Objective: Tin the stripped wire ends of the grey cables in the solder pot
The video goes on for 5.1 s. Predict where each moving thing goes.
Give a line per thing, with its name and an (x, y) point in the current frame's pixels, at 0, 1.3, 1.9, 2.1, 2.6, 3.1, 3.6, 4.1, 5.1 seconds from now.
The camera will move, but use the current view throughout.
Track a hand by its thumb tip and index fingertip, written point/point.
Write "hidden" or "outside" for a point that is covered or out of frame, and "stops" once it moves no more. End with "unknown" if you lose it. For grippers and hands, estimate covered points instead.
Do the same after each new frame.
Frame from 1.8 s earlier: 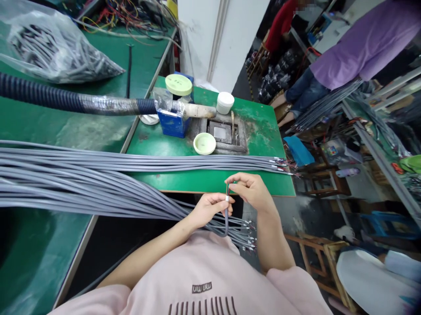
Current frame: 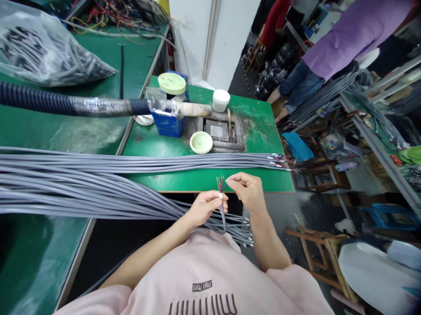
grey cable with stripped wire ends: (223, 218) (226, 220) (227, 218) (227, 218) (227, 219) (230, 217) stops
left hand: (223, 200)/(227, 199) (227, 204)/(230, 203) (226, 204)/(229, 201) (227, 204)/(230, 201) (227, 203)/(230, 201) (230, 204)/(230, 203) stops
right hand: (226, 181)/(226, 185) (232, 183)/(232, 183) (230, 182)/(230, 188) (233, 178)/(234, 185) (239, 183)/(238, 184) (231, 192)/(228, 191) (234, 191)/(226, 189) (237, 189)/(228, 188) (258, 178)/(254, 186)

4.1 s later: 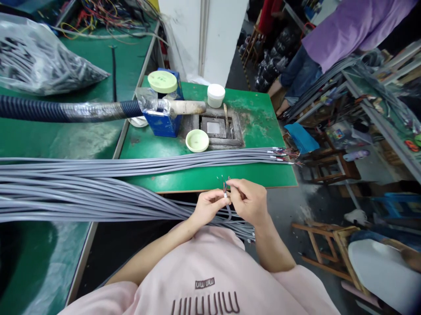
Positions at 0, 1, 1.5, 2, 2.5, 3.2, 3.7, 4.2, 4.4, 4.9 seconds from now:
grey cable with stripped wire ends: (230, 213) (231, 216) (228, 219) (229, 219) (228, 219) (228, 218) (226, 217) (224, 216) (222, 213) (254, 199)
left hand: (231, 200)/(230, 197) (231, 203)/(232, 200) (227, 205)/(232, 203) (228, 206)/(232, 204) (228, 204)/(232, 202) (228, 205)/(231, 202) (226, 201)/(230, 199) (221, 194)/(226, 193) (218, 187)/(221, 189) (199, 177)/(202, 177)
right hand: (233, 187)/(224, 186) (254, 175)/(250, 183) (231, 184)/(226, 185) (228, 186)/(225, 189) (241, 178)/(240, 184) (228, 188)/(231, 185) (236, 178)/(237, 183) (233, 188)/(228, 187) (230, 197)/(216, 196) (247, 151)/(239, 144)

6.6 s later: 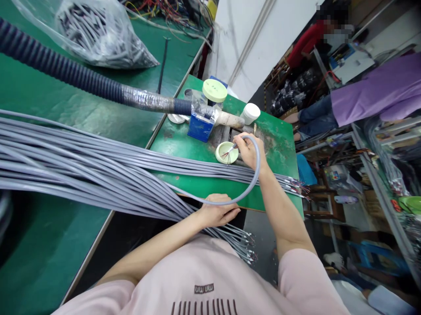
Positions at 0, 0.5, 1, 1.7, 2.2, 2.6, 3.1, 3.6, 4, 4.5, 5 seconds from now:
grey cable with stripped wire ends: (247, 192) (248, 176) (241, 169) (271, 205) (262, 236) (268, 248) (255, 255) (255, 256) (254, 254) (259, 272) (261, 274)
left hand: (240, 210)/(237, 210) (239, 210)/(238, 209) (239, 210)/(237, 209) (236, 255)/(247, 252) (255, 210)/(247, 225) (258, 221)/(250, 235) (257, 224)/(247, 238) (259, 223)/(249, 236) (260, 222)/(255, 230) (276, 245)/(259, 255) (278, 246)/(265, 257)
right hand: (235, 136)/(233, 144) (267, 120)/(262, 129) (261, 121)/(258, 130) (282, 150)/(271, 151) (259, 239)/(248, 235) (259, 243)/(257, 235) (253, 240)/(250, 243) (254, 239)/(251, 242) (253, 237)/(250, 240) (261, 257)/(257, 260) (263, 259)/(258, 263)

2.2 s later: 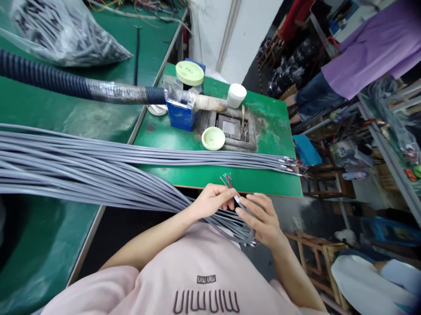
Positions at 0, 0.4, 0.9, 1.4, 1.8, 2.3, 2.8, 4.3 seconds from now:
grey cable with stripped wire ends: (249, 215) (257, 226) (245, 234) (245, 235) (245, 234) (251, 250) (252, 251) (243, 240)
left hand: (239, 190)/(234, 206) (244, 201)/(240, 216) (245, 204)/(237, 219) (246, 203)/(239, 217) (247, 202)/(245, 211) (266, 222)/(251, 234) (267, 223)/(257, 235) (253, 210)/(244, 221)
right hand: (247, 218)/(234, 215) (249, 223)/(244, 215) (244, 221)/(241, 224) (244, 219)/(242, 223) (244, 217)/(242, 221) (254, 236)/(250, 239) (255, 238)/(251, 242) (246, 226)/(243, 232)

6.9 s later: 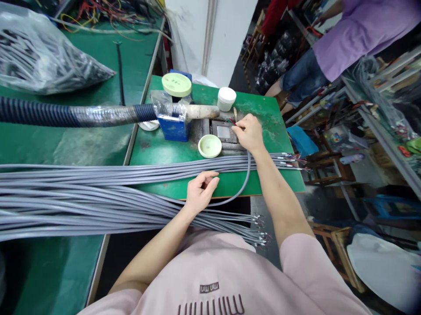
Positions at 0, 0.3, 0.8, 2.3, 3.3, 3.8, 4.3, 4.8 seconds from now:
grey cable with stripped wire ends: (243, 187) (241, 186) (240, 186) (244, 175) (241, 176) (237, 178) (227, 178) (227, 178)
grey cable with stripped wire ends: hidden hidden hidden hidden hidden hidden (275, 207) (265, 236)
left hand: (218, 179)/(218, 176) (217, 179)/(218, 176) (217, 180)/(218, 176) (239, 183)/(236, 181) (231, 175)/(230, 171) (238, 177)/(235, 175) (258, 197)/(258, 190) (268, 207)/(260, 209)
right hand: (233, 127)/(232, 131) (232, 129)/(232, 132) (230, 130)/(230, 133) (240, 208)/(231, 200) (293, 182)/(295, 174) (278, 182)/(272, 171) (275, 209)/(264, 207) (260, 220)/(253, 228)

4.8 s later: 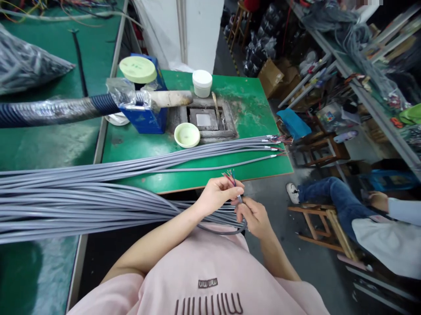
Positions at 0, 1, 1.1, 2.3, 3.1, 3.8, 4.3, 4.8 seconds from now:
grey cable with stripped wire ends: (244, 219) (249, 214) (249, 214) (249, 221) (249, 202) (237, 186) (232, 180) (230, 178)
left hand: (244, 190)/(238, 193) (238, 179)/(236, 178) (239, 179)/(236, 177) (250, 201)/(249, 201) (232, 183)/(226, 187) (201, 174)/(196, 181) (199, 171)/(192, 180) (198, 171)/(192, 180)
right hand: (240, 205)/(235, 213) (247, 197)/(241, 205) (247, 196)/(240, 204) (249, 189)/(240, 190) (236, 187)/(233, 191) (207, 136)/(212, 142) (190, 133)/(196, 135) (186, 135)/(190, 134)

